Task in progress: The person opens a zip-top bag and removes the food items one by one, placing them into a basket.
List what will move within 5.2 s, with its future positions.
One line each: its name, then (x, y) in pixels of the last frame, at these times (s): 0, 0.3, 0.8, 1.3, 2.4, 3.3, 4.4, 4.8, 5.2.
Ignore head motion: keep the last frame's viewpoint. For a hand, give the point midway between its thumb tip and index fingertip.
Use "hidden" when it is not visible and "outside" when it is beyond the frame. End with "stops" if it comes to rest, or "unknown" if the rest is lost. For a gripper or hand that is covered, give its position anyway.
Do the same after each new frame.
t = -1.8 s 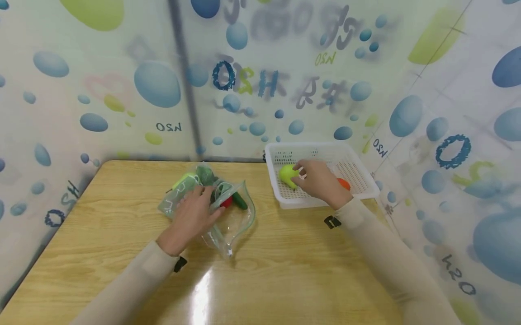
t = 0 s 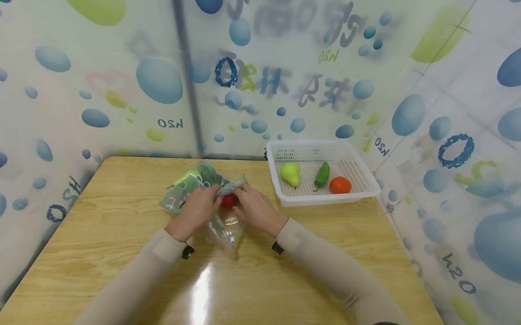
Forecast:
small round red fruit: (230, 200) (227, 201) (223, 200) (226, 208) (240, 198) (272, 182) (290, 186) (289, 190) (290, 192)
left hand: (218, 195) (215, 196) (208, 189) (197, 186) (189, 187) stops
right hand: (227, 199) (224, 199) (217, 201) (218, 207) (231, 199) (262, 182) (283, 187) (282, 189) (279, 181)

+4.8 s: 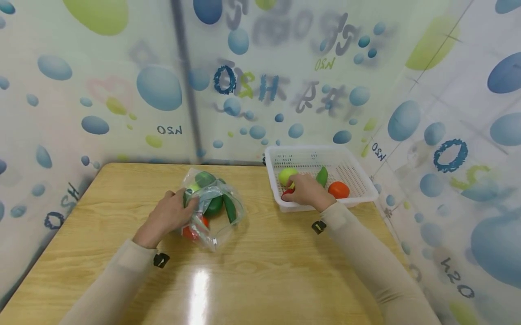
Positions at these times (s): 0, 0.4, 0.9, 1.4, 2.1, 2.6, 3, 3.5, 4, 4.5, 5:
round dark green lime: (214, 206) (214, 206) (214, 206) (214, 206) (214, 212) (215, 214) (216, 215) (219, 215) (224, 212) (232, 207) (260, 192)
left hand: (185, 193) (185, 194) (193, 189) (194, 195) stops
right hand: (281, 193) (278, 186) (254, 185) (219, 211) (210, 211) (209, 215) (210, 217) (211, 217) (215, 215) (223, 209) (249, 193)

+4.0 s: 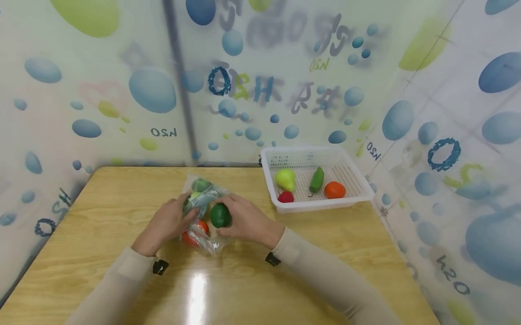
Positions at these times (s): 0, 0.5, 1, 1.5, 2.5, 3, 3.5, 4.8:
round dark green lime: (221, 215) (229, 210) (256, 194) (287, 182) (304, 189) (298, 195) stops
yellow-green pear: (195, 197) (195, 197) (195, 197) (195, 197) (195, 197) (195, 197) (195, 197) (206, 214)
left hand: (189, 202) (189, 201) (188, 201) (188, 202) (188, 203) (188, 203) (190, 202) (200, 206)
right hand: (212, 217) (220, 211) (246, 195) (277, 184) (295, 190) (295, 190) (276, 187) (211, 211)

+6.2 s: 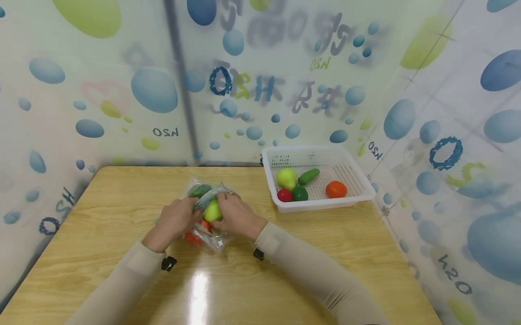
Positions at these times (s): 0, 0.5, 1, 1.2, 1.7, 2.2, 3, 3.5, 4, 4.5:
yellow-green pear: (212, 210) (214, 212) (219, 210) (222, 209) (238, 197) (275, 175) (319, 162) (333, 170) (329, 173) (329, 173)
right hand: (210, 210) (208, 211) (213, 209) (217, 209) (235, 198) (270, 176) (314, 165) (329, 169) (316, 162) (287, 176)

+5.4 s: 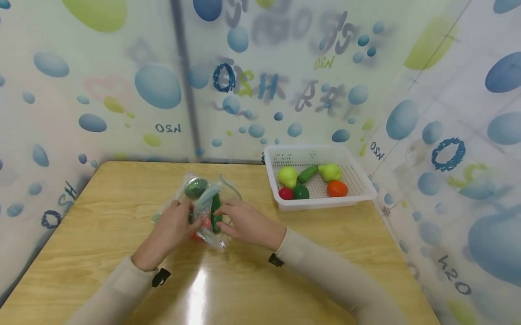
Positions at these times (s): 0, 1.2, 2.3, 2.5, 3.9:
orange-red tomato: (202, 228) (213, 221) (213, 222) (214, 223) (222, 217)

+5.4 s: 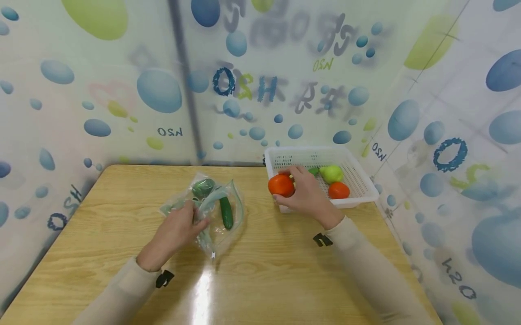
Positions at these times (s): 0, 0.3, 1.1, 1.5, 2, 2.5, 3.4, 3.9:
orange-red tomato: (282, 186) (300, 182) (317, 188) (321, 194) stops
left hand: (199, 220) (200, 219) (198, 217) (199, 216) (202, 209) (198, 208) (190, 212) (187, 208)
right hand: (272, 185) (293, 181) (311, 189) (312, 186) (296, 182) (251, 203) (216, 219) (216, 215)

